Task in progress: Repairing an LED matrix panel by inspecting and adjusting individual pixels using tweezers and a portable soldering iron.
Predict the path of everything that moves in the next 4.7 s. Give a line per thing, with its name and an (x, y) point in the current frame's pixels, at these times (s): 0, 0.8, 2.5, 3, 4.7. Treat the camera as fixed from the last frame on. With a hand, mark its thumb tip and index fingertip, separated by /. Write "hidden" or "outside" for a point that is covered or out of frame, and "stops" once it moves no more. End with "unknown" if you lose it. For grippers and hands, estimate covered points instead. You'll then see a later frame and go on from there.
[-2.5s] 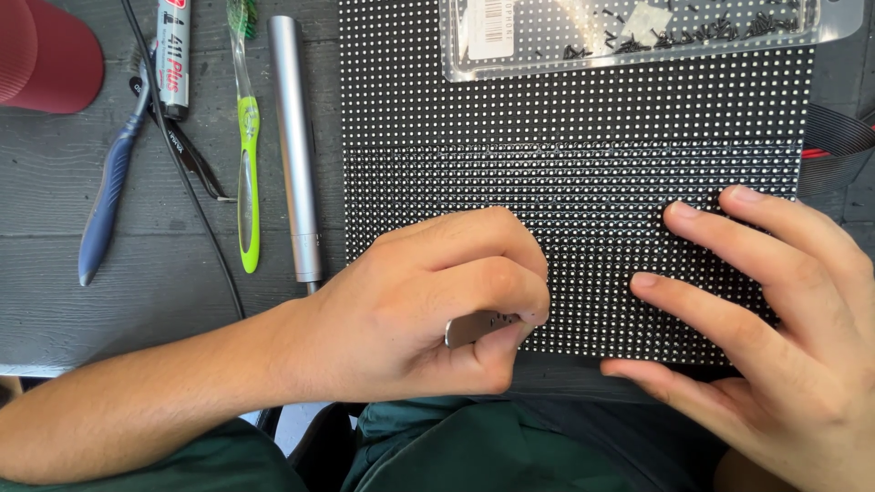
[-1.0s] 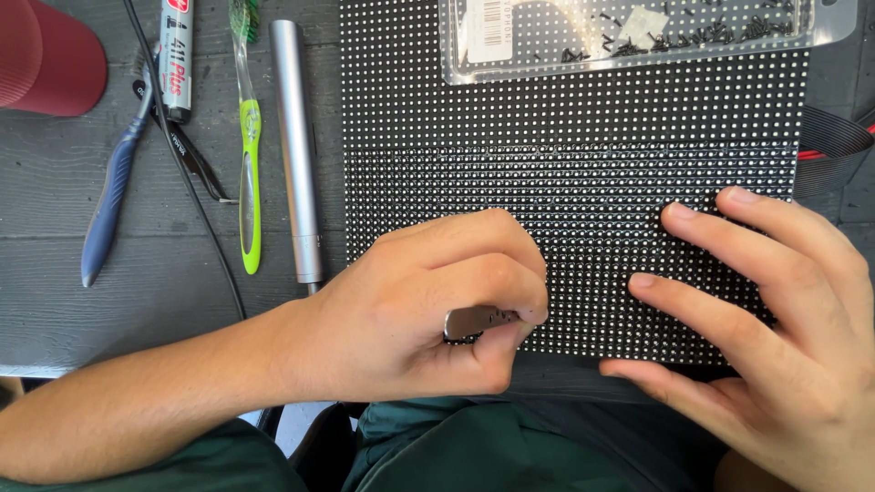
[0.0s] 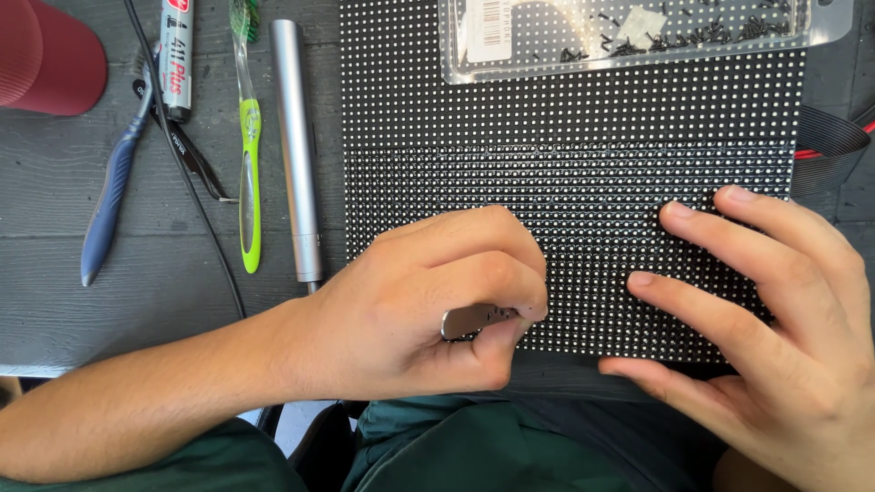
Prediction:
silver metal tweezers: (481, 317) (483, 323) (484, 324) (486, 330) (492, 341)

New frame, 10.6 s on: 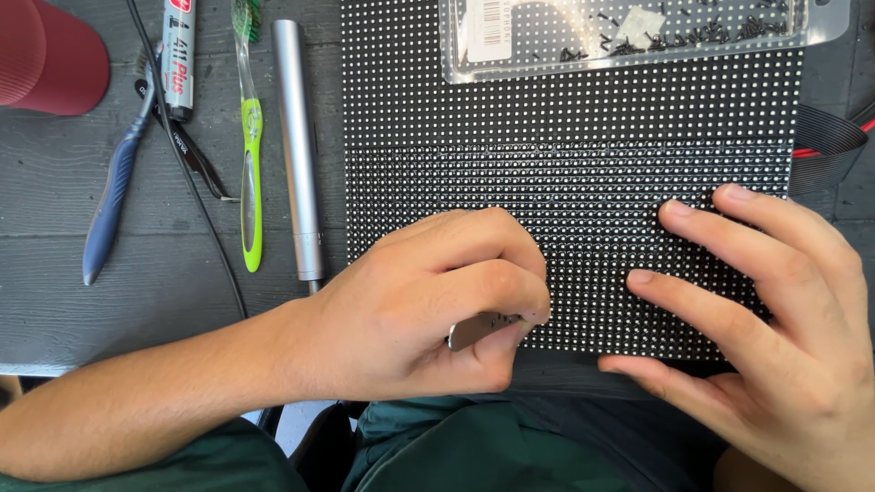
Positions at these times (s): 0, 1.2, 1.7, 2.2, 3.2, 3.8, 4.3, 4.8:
silver metal tweezers: (484, 327) (483, 327) (485, 332) (484, 334) (485, 336) (480, 352) (480, 353) (479, 360)

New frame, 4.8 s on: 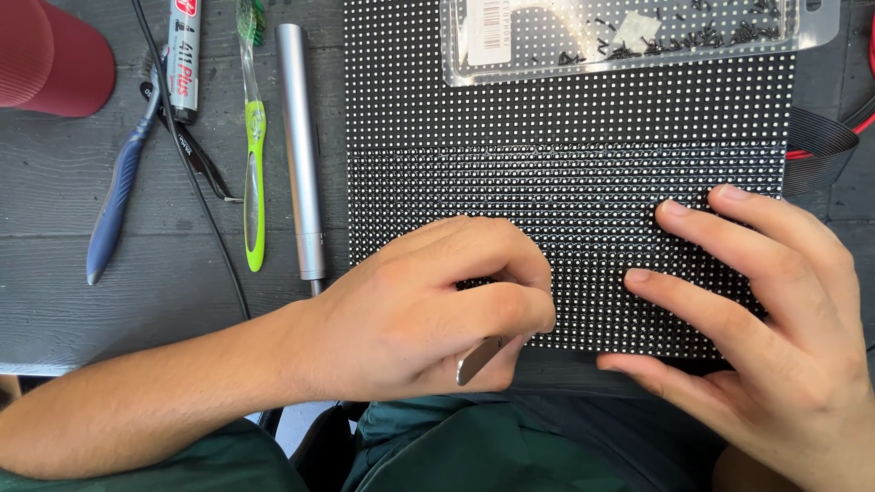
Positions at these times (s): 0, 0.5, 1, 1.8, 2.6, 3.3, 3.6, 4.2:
silver metal tweezers: (483, 355) (483, 355) (483, 356) (481, 352) (485, 354) (485, 315) (510, 244) (518, 269)
left hand: (525, 317)/(539, 320) (520, 317)/(535, 321) (525, 321)/(540, 325) (516, 314)/(536, 321) (520, 319)/(531, 328) (522, 307)/(542, 295) (524, 282)/(558, 231) (544, 301)/(547, 280)

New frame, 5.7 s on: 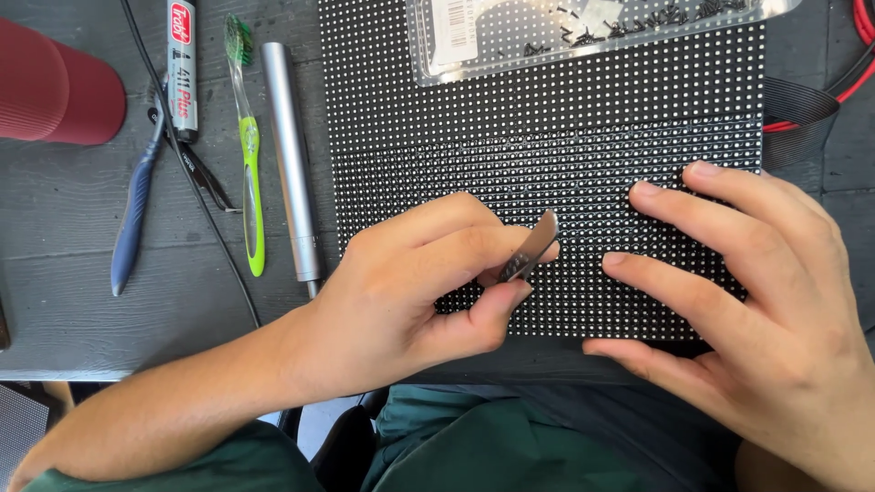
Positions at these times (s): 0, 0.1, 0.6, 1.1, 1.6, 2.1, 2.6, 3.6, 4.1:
silver metal tweezers: (526, 251) (528, 251) (505, 246) (507, 254) (508, 262) (508, 265) (504, 269) stops
left hand: (521, 279)/(550, 247) (521, 279)/(551, 251) (521, 279)/(532, 258) (520, 285)/(514, 277) (520, 290)/(538, 266) (518, 289)/(536, 270) (518, 292)/(518, 286) (514, 296)/(524, 282) (510, 295)/(519, 287)

